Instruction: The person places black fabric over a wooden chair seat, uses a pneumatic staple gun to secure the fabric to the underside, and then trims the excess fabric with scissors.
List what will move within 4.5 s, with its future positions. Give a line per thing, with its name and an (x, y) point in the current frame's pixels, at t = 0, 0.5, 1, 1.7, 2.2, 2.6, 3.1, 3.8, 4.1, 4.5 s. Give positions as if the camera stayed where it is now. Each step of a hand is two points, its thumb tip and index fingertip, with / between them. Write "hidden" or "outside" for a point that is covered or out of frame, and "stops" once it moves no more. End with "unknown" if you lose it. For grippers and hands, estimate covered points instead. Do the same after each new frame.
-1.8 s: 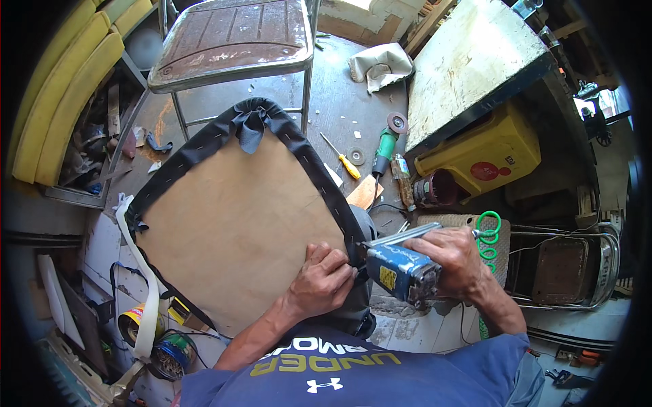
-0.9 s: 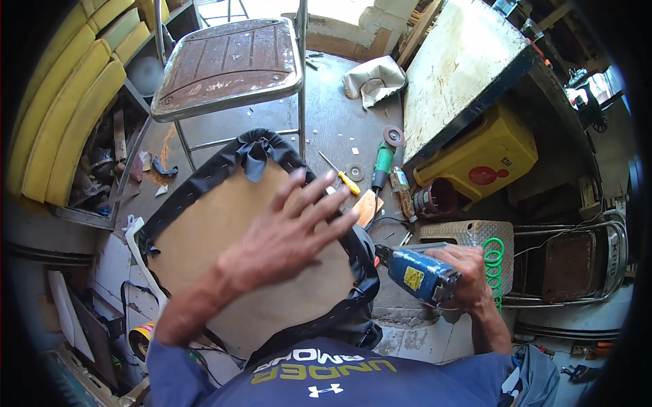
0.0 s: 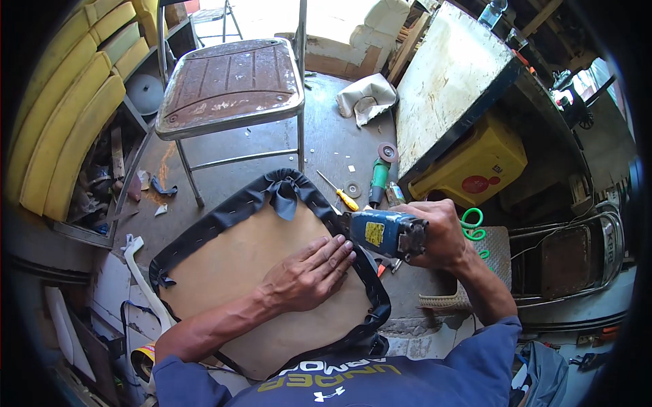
wooden chair seat with black fabric: (267, 275) (265, 275) (269, 272) (279, 271) (275, 218) (287, 272) (288, 272) (259, 275) (251, 271) (258, 265)
blue pneumatic staple gun: (385, 232) (367, 220) (398, 250) (405, 285) (456, 272) (453, 256) (445, 257) (436, 259) (432, 269) (415, 300)
left hand: (338, 275)/(348, 253) (341, 277)/(353, 255) (336, 277)/(349, 257) (334, 259)/(341, 240) (234, 128)/(219, 133) (297, 261)/(277, 222) (389, 254)/(392, 246) (367, 292)/(376, 282) (362, 285)/(369, 277) (360, 277)/(359, 275)
right hand: (392, 244)/(389, 217) (379, 232)/(377, 206) (407, 261)/(402, 236) (415, 295)/(413, 267) (448, 286)/(457, 275) (446, 270)/(454, 264) (442, 269)/(446, 260) (431, 274)/(437, 261) (427, 283)/(433, 265) (416, 304)/(421, 282)

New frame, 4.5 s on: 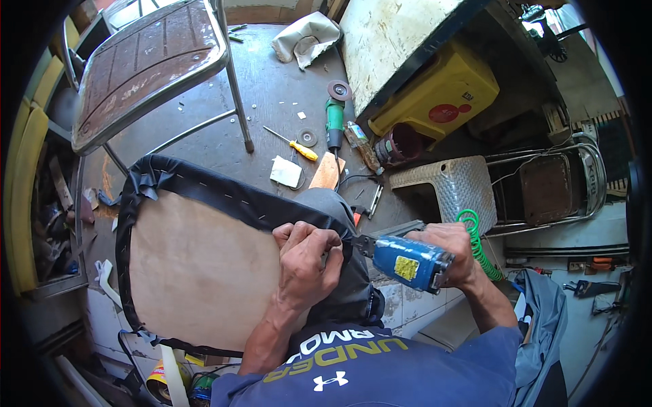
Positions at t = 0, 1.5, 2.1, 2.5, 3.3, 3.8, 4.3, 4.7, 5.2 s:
wooden chair seat with black fabric: (219, 263) (213, 269) (212, 269) (207, 274) (221, 265) (219, 260) (218, 257) (236, 261) (235, 248)
blue pneumatic staple gun: (407, 260) (381, 267) (387, 284) (375, 284) (402, 265) (382, 257) (361, 251) (406, 227) (386, 285)
left hand: (339, 245)/(337, 245) (327, 245)/(324, 239) (332, 268)/(331, 261) (322, 264)/(325, 257) (333, 262)/(335, 258) (339, 265)/(339, 264) (344, 269)/(339, 269) (134, 331)/(115, 329) (138, 311)/(146, 288)
right hand: (409, 264)/(410, 239) (386, 271)/(388, 247) (387, 290)/(394, 268) (377, 293)/(385, 269) (411, 265)/(410, 239) (400, 255)/(391, 231) (387, 246)/(372, 220) (405, 243)/(409, 231) (376, 227)/(379, 201)

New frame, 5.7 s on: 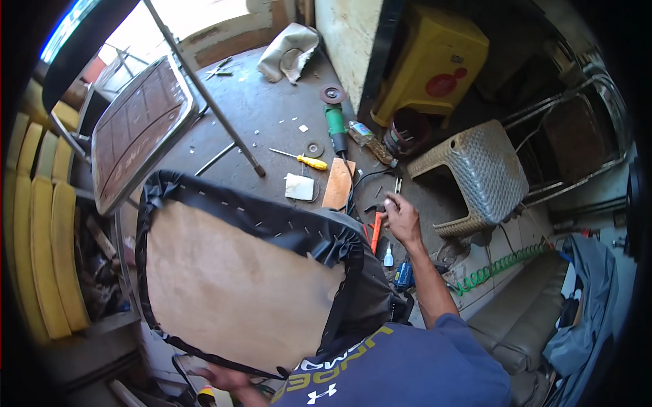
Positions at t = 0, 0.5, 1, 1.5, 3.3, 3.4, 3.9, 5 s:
wooden chair seat with black fabric: (244, 277) (195, 258) (201, 250) (204, 251) (127, 217) (131, 212) (130, 236) (195, 226)
orange-handled scissors: hidden hidden (346, 198) (329, 194) (288, 258) (272, 255) (247, 282) (291, 117)
left hand: (196, 373)/(204, 337) (233, 362)/(217, 335) (245, 353)/(228, 326) (247, 352)/(231, 323) (161, 320)/(157, 284) (154, 317)/(150, 278) (150, 318)/(155, 271) (206, 345)/(187, 324)
right hand: (386, 201)/(383, 196) (356, 229)/(365, 225) (345, 224)/(365, 192) (330, 219)/(342, 186) (300, 274)/(279, 237) (290, 273)/(269, 237) (262, 304)/(255, 272) (293, 147)/(313, 94)

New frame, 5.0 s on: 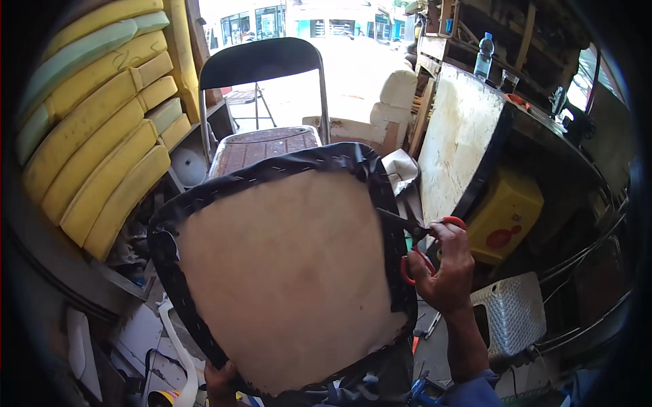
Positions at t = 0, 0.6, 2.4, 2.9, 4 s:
wooden chair seat with black fabric: (285, 273) (285, 281) (302, 327) (304, 330) (307, 345)
orange-handled scissors: (418, 234) (409, 226) (431, 266) (430, 282) (405, 276)
left hand: (231, 361)/(219, 337) (229, 367)/(221, 337) (207, 369)/(214, 337) (205, 367)/(214, 336) (223, 329)/(239, 312)
right hand: (411, 252)/(434, 225) (409, 249)/(430, 216) (434, 291)/(441, 255) (439, 276)/(447, 271) (414, 288)/(421, 263)

